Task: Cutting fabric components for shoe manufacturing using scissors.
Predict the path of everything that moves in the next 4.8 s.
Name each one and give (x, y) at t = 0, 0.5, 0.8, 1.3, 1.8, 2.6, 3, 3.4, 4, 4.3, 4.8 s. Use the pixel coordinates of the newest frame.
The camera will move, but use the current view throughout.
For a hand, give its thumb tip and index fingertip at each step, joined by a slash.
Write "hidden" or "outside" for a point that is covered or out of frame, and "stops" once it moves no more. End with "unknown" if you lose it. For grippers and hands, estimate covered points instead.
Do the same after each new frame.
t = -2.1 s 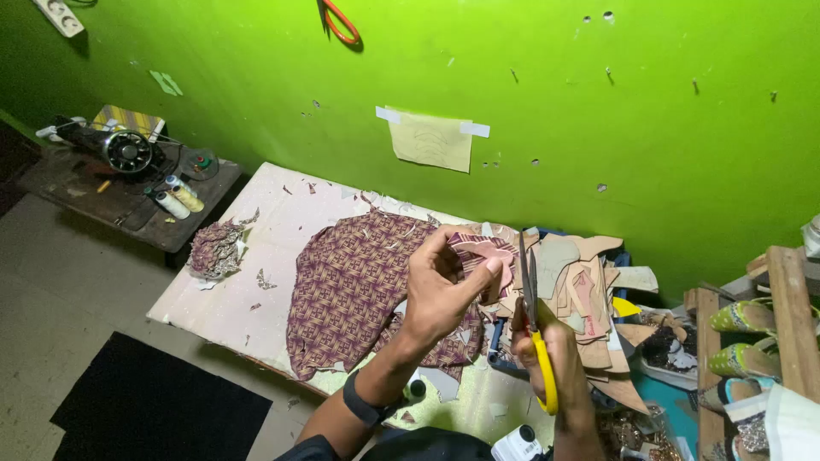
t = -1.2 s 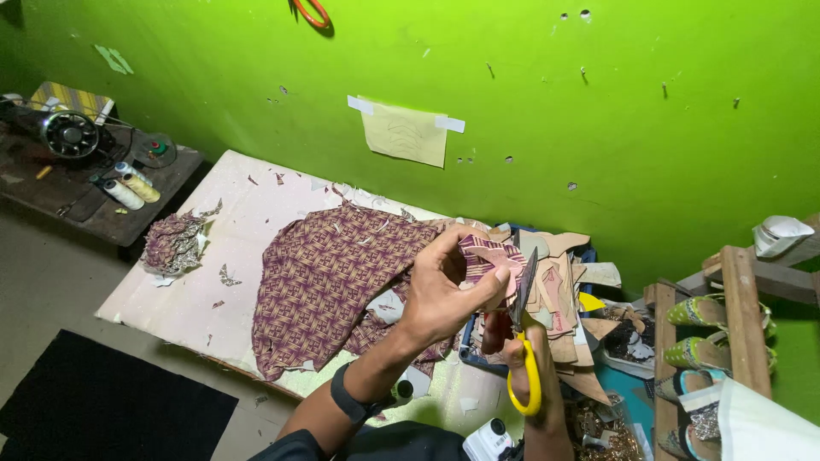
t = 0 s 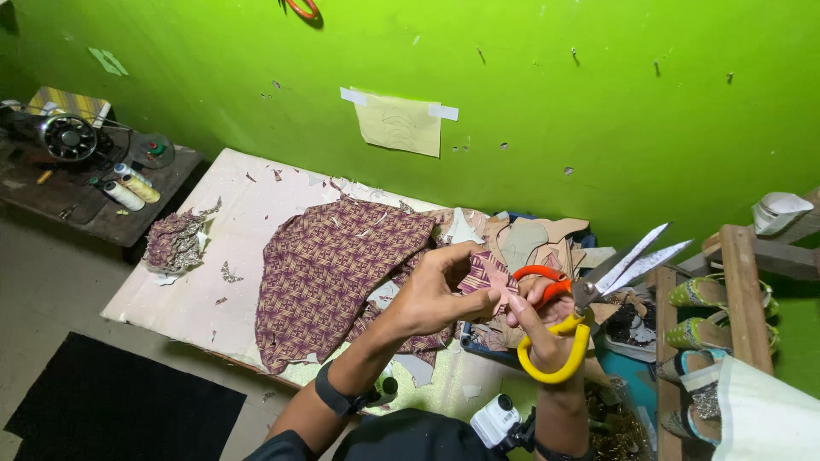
scissors with yellow and red handles: (579, 300) (513, 326) (512, 324) (513, 322) (513, 324) (514, 322) (529, 314) (559, 308) (511, 329) stops
pink scalloped pattern template: (501, 282) (486, 252) (490, 257) (486, 260) (489, 261) (496, 267) (497, 277) (498, 291) (480, 279) (481, 284) (480, 286)
small purple patterned fabric piece: (484, 274) (469, 243) (472, 249) (467, 251) (470, 255) (477, 261) (478, 269) (482, 283) (464, 265) (465, 271) (463, 272)
left hand: (496, 296)/(495, 276) (485, 267)/(484, 241) (482, 272)/(487, 243) (479, 274)/(481, 245) (481, 278)/(481, 253) (491, 284)/(487, 261) (491, 294)/(490, 269) (489, 301)/(483, 285) (472, 277)/(468, 269) (473, 283)/(468, 269) (471, 284)/(467, 273)
right hand: (517, 301)/(532, 297) (510, 360)/(490, 336) (511, 360)/(486, 325) (511, 355)/(499, 336) (521, 367)/(492, 324) (503, 409)/(482, 367) (507, 332)/(506, 317) (503, 309)/(522, 303) (515, 363)/(488, 331) (508, 363)/(490, 335) (510, 361)/(493, 342)

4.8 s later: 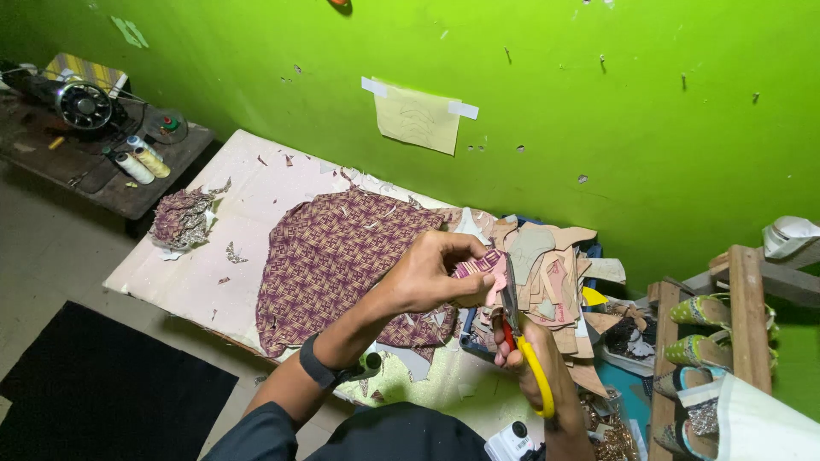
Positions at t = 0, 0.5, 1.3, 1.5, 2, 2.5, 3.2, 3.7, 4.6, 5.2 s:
scissors with yellow and red handles: (518, 328) (517, 325) (563, 303) (553, 303) (567, 300) (571, 298) (558, 296) (559, 302) (504, 338) (504, 339)
pink scalloped pattern template: (496, 282) (502, 286) (498, 305) (499, 309) (496, 290) (497, 277) (488, 274) (485, 271) (473, 261) (473, 261)
small purple patterned fabric piece: (480, 266) (486, 272) (487, 295) (488, 297) (503, 275) (508, 266) (501, 268) (499, 269) (489, 264) (487, 261)
left hand: (487, 279)/(483, 268) (498, 288)/(493, 275) (488, 314)/(485, 300) (487, 316)/(487, 302) (480, 268)/(470, 237) (487, 272)/(493, 269) (487, 279)/(485, 258) (488, 282)/(484, 252) (475, 272)/(476, 245) (474, 276)/(474, 244)
right hand: (520, 359)/(499, 339) (516, 358)/(497, 336) (505, 316)/(526, 301) (505, 310)/(522, 303) (517, 298)/(548, 277) (519, 291)/(540, 290) (510, 294)/(530, 294) (509, 302)/(526, 300) (504, 363)/(489, 351) (504, 365)/(494, 360)

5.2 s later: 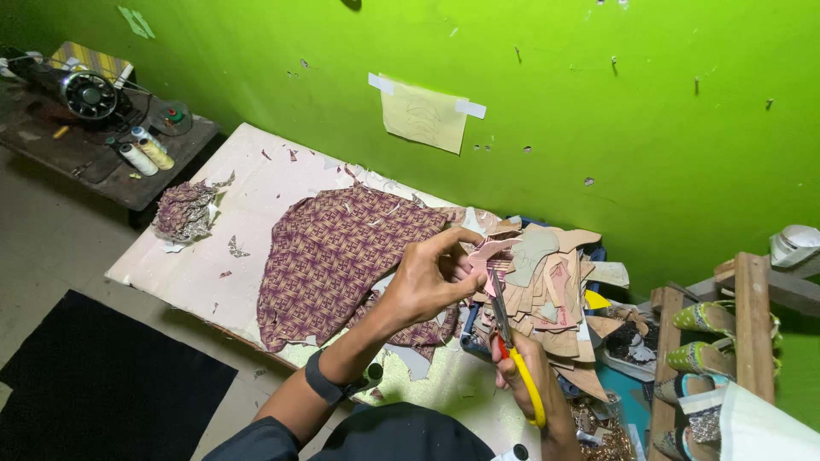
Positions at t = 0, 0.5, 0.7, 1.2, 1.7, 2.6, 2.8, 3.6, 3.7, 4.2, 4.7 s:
scissors with yellow and red handles: (509, 341) (508, 337) (507, 337) (506, 335) (505, 337) (545, 299) (534, 302) (497, 356) (495, 358) (492, 350) (486, 340)
pink scalloped pattern template: (480, 261) (480, 263) (479, 264) (480, 266) (476, 265) (483, 311) (480, 317) (450, 282) (451, 283) (461, 293) (466, 303)
small purple patterned fabric piece: (495, 262) (495, 264) (495, 264) (494, 264) (493, 264) (493, 319) (488, 322) (463, 283) (464, 284) (472, 292) (477, 295)
left hand: (481, 277)/(481, 244) (481, 280)/(481, 246) (482, 282)/(481, 245) (486, 288)/(486, 243) (479, 285)/(474, 243) (482, 319)/(481, 307) (485, 308)/(475, 313) (446, 278)/(445, 269) (446, 279)/(445, 270) (454, 289)/(449, 280) (458, 292)/(455, 284)
right hand: (509, 367)/(498, 361) (502, 366)/(503, 360) (492, 360)/(502, 361) (493, 360)/(498, 356) (504, 373)/(491, 343) (496, 305)/(518, 298) (489, 305)/(509, 302) (496, 377)/(504, 386) (494, 378)/(505, 387) (478, 372)/(492, 369) (472, 361)/(489, 349)

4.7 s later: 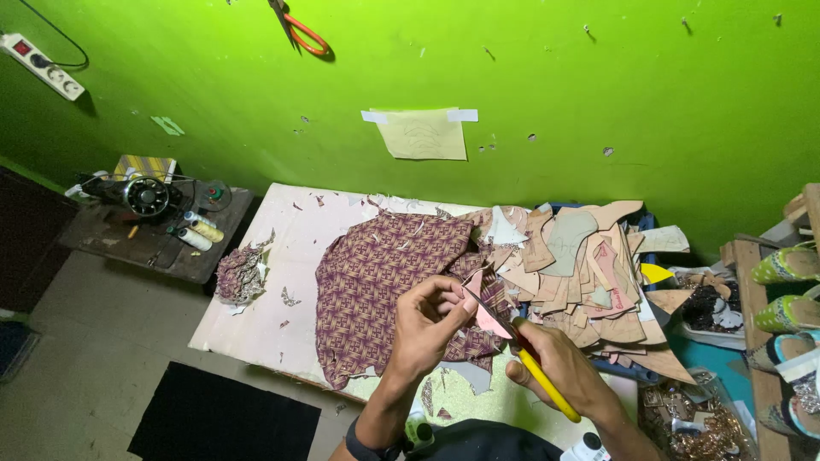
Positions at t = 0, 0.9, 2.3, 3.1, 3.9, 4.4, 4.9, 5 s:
scissors with yellow and red handles: (516, 343) (512, 335) (516, 321) (573, 301) (556, 306) (547, 330) (522, 323) (519, 323)
pink scalloped pattern template: (482, 311) (493, 308) (503, 307) (489, 325) (475, 308) (443, 283) (466, 280) (474, 281)
small purple patterned fabric piece: (491, 301) (494, 298) hidden (491, 318) (474, 303) (446, 279) (469, 276) (477, 278)
left hand: (471, 303)/(468, 295) (485, 302)/(479, 299) (495, 307)/(486, 280) (484, 328)/(480, 290) (482, 311)/(478, 302) (457, 284)/(451, 273) (470, 279)/(465, 283) (477, 283)/(470, 285)
right hand: (502, 368)/(525, 351) (507, 356)/(504, 336) (513, 348)/(499, 336) (517, 319)/(534, 304) (510, 320)/(526, 309) (519, 347)/(530, 335) (519, 347)/(537, 359) (511, 339)/(498, 343)

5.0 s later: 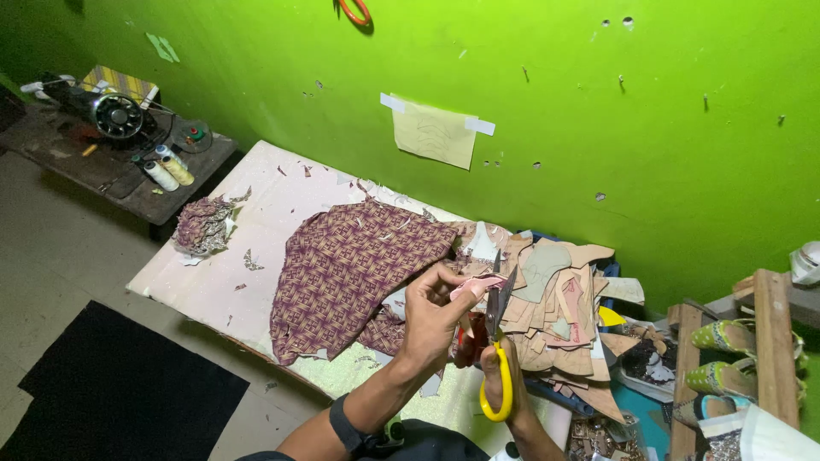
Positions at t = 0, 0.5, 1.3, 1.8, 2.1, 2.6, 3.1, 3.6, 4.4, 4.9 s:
scissors with yellow and red handles: (493, 336) (503, 334) (505, 357) (501, 359) (500, 360) (498, 365) (481, 379) (471, 370) (438, 379) (435, 377)
pink scalloped pattern template: (475, 284) (478, 281) (455, 288) (452, 292) (450, 296) (447, 307) (437, 323) (421, 319) (385, 311) (327, 318)
left hand: (478, 286)/(470, 287) (480, 283)/(472, 284) (466, 296)/(466, 282) (463, 301)/(464, 289) (463, 305)/(445, 275) (461, 316)/(444, 273) (445, 334)/(430, 287) (427, 326)/(412, 296) (380, 315)/(373, 303) (324, 327)/(323, 315)
right hand: (485, 349)/(466, 350) (507, 356)/(480, 351) (501, 378)/(497, 369) (496, 382)/(497, 373) (493, 382)/(500, 378) (489, 396)/(497, 380) (467, 397)/(483, 396) (455, 389)/(470, 397) (454, 393)/(447, 376) (449, 384)/(450, 376)

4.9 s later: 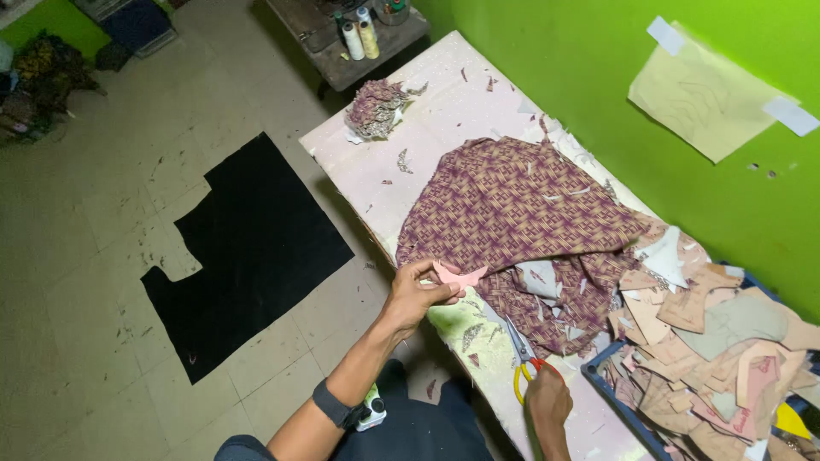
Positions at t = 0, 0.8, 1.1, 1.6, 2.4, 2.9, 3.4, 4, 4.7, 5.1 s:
scissors with yellow and red handles: (527, 364) (502, 355) stops
pink scalloped pattern template: (460, 278) (331, 278) (315, 250) (343, 171) (345, 121) hidden hidden (322, 118) (333, 179) (361, 293)
small purple patterned fabric piece: hidden (278, 271) (279, 225) (308, 164) (323, 106) (349, 117) (351, 104) hidden hidden hidden
left hand: (454, 287)/(456, 272) (279, 272)/(284, 269) (267, 223)/(273, 218) (289, 154)/(299, 151) (313, 93)/(312, 89) (347, 113)/(346, 110) (342, 94)/(344, 90) (318, 115)/(324, 120) (327, 167)/(336, 164) (358, 273)/(367, 272)
right hand: (539, 379)/(542, 370) (341, 269)/(344, 265) (325, 228)/(326, 215) (323, 173)/(324, 163) (335, 111)/(336, 114) (355, 112)/(353, 113) (357, 101)/(360, 108) (338, 107)/(339, 109) (342, 184)/(350, 181) (369, 313)/(384, 312)

